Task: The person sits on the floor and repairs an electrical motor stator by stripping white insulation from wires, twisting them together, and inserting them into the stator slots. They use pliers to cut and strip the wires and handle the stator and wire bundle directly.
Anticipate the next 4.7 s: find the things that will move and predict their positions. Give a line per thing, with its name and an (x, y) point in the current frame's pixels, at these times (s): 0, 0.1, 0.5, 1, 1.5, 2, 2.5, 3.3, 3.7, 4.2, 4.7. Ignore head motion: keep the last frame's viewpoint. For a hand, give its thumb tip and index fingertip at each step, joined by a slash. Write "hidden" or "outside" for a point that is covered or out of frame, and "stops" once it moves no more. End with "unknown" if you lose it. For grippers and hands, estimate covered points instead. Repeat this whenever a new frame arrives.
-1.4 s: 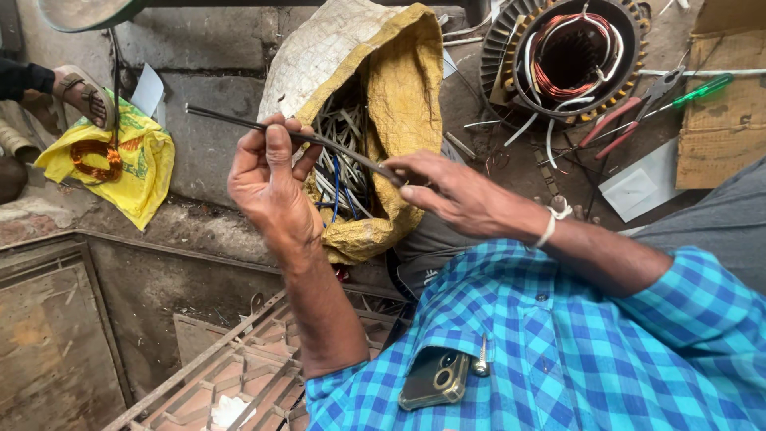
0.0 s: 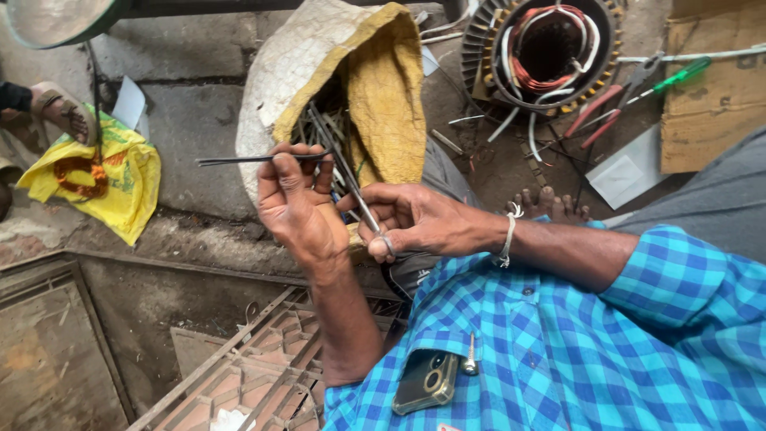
thin black wire sleeves: (266, 159) (263, 161) (325, 140) (497, 151) (514, 174) (583, 182) (624, 168) (626, 161) (630, 169) (651, 174) (725, 172)
metal scissors: (357, 195) (349, 192) (656, 80) (699, 84) stops
left hand: (283, 163)/(288, 153) (278, 163)/(284, 153) (349, 148)/(352, 135) (506, 169)/(507, 156) (510, 181)/(511, 168) (475, 132)/(498, 101) (517, 65)/(527, 51) (349, 52)/(364, 27) (284, 124)/(318, 78) (559, 216)/(583, 199) (591, 248)/(597, 242)
right hand: (372, 249)/(339, 212) (375, 250)/(341, 213) (593, 151)/(620, 89) (533, 178)/(534, 132) (522, 191)/(514, 173) (541, 180)/(542, 172) (582, 161)/(576, 156) (590, 154)/(581, 148) (593, 157)/(582, 153) (605, 165)/(597, 147) (666, 168)/(662, 151)

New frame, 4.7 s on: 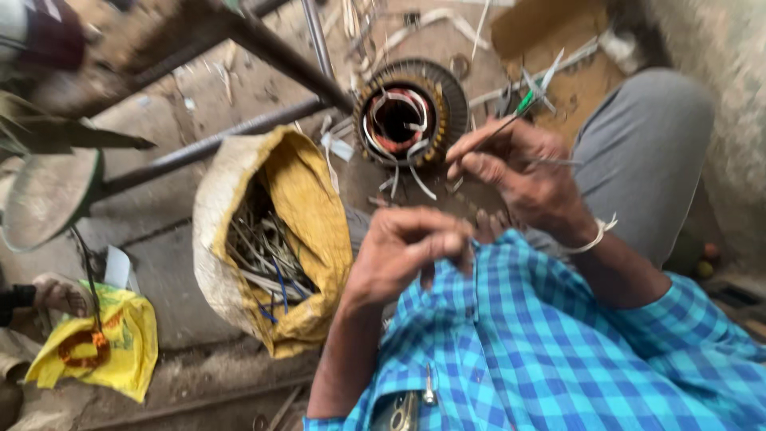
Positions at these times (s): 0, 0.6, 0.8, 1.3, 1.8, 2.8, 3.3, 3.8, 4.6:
thin black wire sleeves: (509, 150) (489, 170) (492, 169) (488, 172) (494, 167) (481, 181) (469, 186) (481, 177) (487, 168)
left hand: (449, 240)/(460, 234) (429, 195)/(431, 188) (429, 195)/(431, 188) (430, 196)/(431, 189) (431, 195)/(432, 187) (430, 197)/(429, 189) (433, 205)/(430, 193) (437, 208)/(441, 202) (437, 210)/(441, 203)
right hand: (471, 163)/(465, 153) (454, 169)/(451, 157) (458, 162)/(457, 154) (452, 169)/(448, 156) (460, 163)/(459, 150) (441, 181)/(440, 169) (441, 183)/(439, 185) (449, 173)/(444, 173) (455, 161)/(455, 162)

